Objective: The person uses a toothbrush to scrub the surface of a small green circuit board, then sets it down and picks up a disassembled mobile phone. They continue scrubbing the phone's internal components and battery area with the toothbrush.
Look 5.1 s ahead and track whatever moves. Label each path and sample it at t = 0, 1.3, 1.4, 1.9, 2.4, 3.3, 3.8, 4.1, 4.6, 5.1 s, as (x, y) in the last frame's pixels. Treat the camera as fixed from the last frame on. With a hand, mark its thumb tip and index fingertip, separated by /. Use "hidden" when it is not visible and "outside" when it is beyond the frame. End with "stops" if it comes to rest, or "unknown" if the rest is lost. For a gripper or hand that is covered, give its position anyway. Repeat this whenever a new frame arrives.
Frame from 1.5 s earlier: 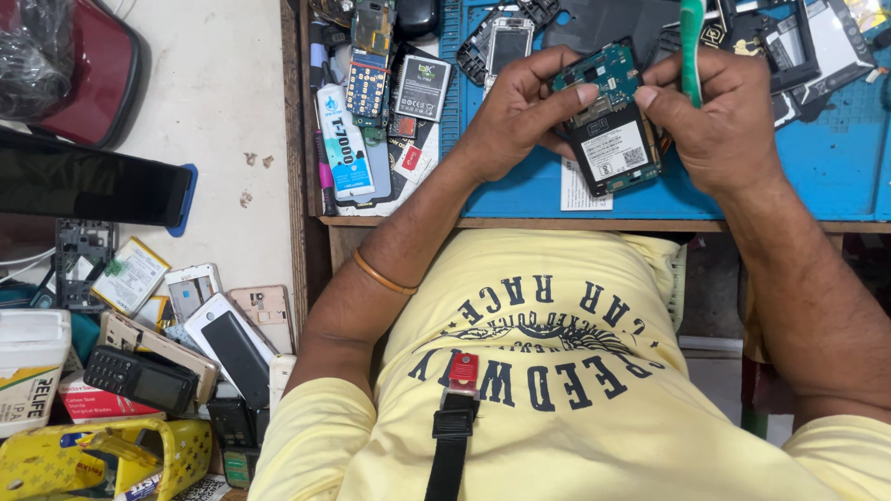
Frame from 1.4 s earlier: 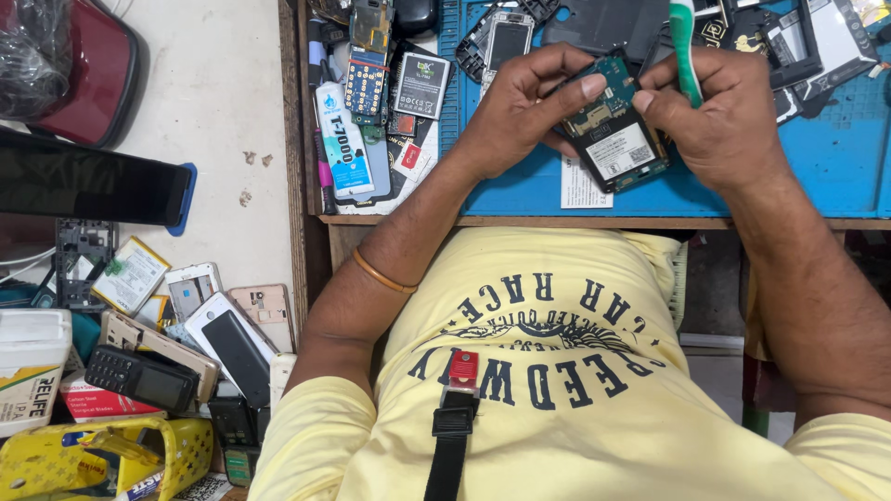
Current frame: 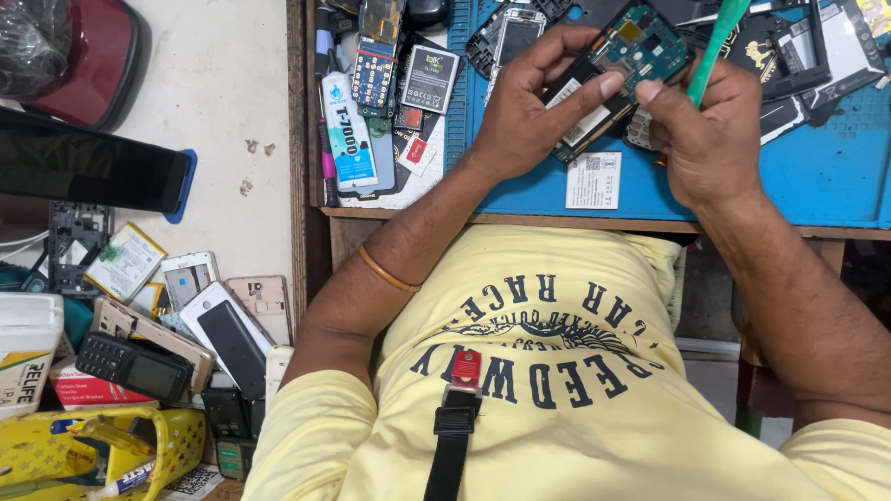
disassembled smartphone with green circuit board: (613, 78) (589, 84) (595, 82) (602, 83) (591, 78) (560, 70) (560, 71) (568, 75) (570, 79) (545, 66)
green and white toothbrush: (725, 25) (730, 55) (691, 78) (743, 41) (755, 16) (661, 56) (707, 42) (658, 45) (657, 40) (696, 25)
left hand: (607, 87)/(608, 46) (599, 103)/(589, 59) (598, 108)/(591, 61) (603, 102)/(594, 61) (587, 76)/(582, 45) (548, 51)/(555, 17) (557, 59)/(558, 14) (568, 64)/(570, 27) (568, 70)/(570, 20) (533, 37)/(545, 21)
right hand: (648, 90)/(649, 99) (756, 68)/(769, 69) (732, 83)/(763, 81) (772, 64)/(793, 61) (786, 62)/(803, 65) (694, 65)/(693, 70) (725, 57)/(722, 59) (693, 65)/(688, 65) (686, 60)/(680, 72) (721, 54)/(710, 62)

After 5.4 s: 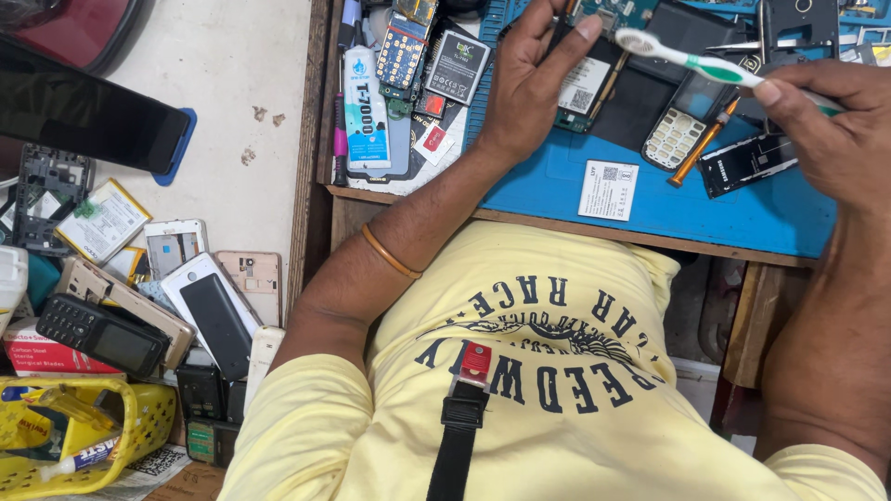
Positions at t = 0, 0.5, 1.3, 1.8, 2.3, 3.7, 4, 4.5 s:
disassembled smartphone with green circuit board: (592, 60) (609, 65) (624, 73) (611, 64) (629, 72) (593, 52) (607, 59) (601, 61)
green and white toothbrush: (729, 72) (727, 68) (773, 24) (748, 56) (717, 69) (723, 121) (665, 141) (673, 124)
left hand: (588, 28)/(598, 15) (595, 46)/(608, 21) (606, 56)/(623, 21) (600, 41)/(614, 7) (618, 66)/(627, 33) (577, 29)/outside (582, 39)/(596, 12) (580, 37)/(598, 29)
right hand: (756, 85)/(759, 92) (754, 85)/(759, 77) (783, 78)/(781, 75) (786, 84)/(778, 91) (768, 80)/(769, 85) (750, 121)/(746, 129) (713, 149)/(718, 140) (729, 134)/(735, 132)

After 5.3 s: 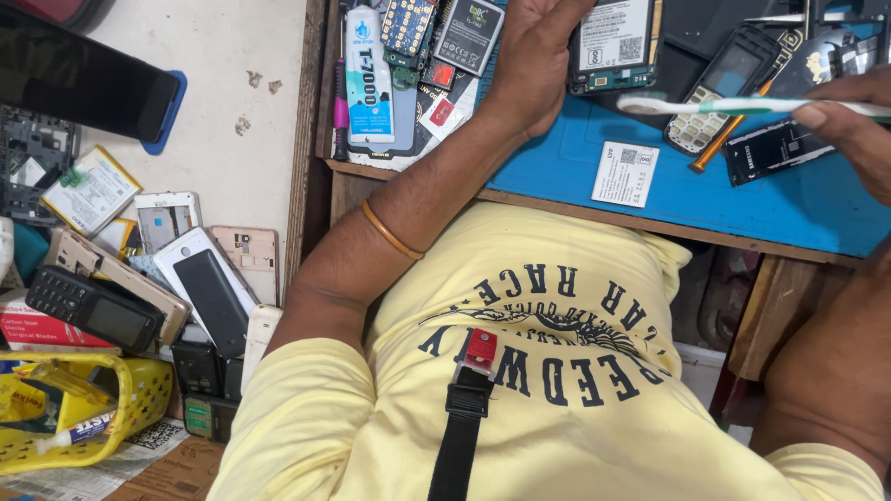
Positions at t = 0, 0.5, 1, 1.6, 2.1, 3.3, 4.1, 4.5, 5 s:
disassembled smartphone with green circuit board: (617, 28) (621, 31) (619, 30) (627, 37) (638, 41) (671, 57) (667, 57) (664, 52) (664, 50)
green and white toothbrush: (745, 104) (758, 95) (758, 88) (706, 102) hidden (783, 83) (770, 87) (765, 85) (759, 87)
left hand: outside/(614, 6) outside/(617, 12) outside/(613, 26) (603, 5)/(616, 39) (618, 7)/outside (647, 17)/(669, 14) (644, 21)/(668, 12) (639, 17)/(663, 4) (636, 16)/(658, 6)
right hand: (794, 113)/(787, 115) (805, 96)/(802, 106) (811, 105)/(805, 114) (779, 119)/(774, 116) (859, 62)/(828, 62) (741, 60)/(714, 67) (704, 80)/(708, 73) (695, 93)/(706, 73) (692, 106)/(702, 81)

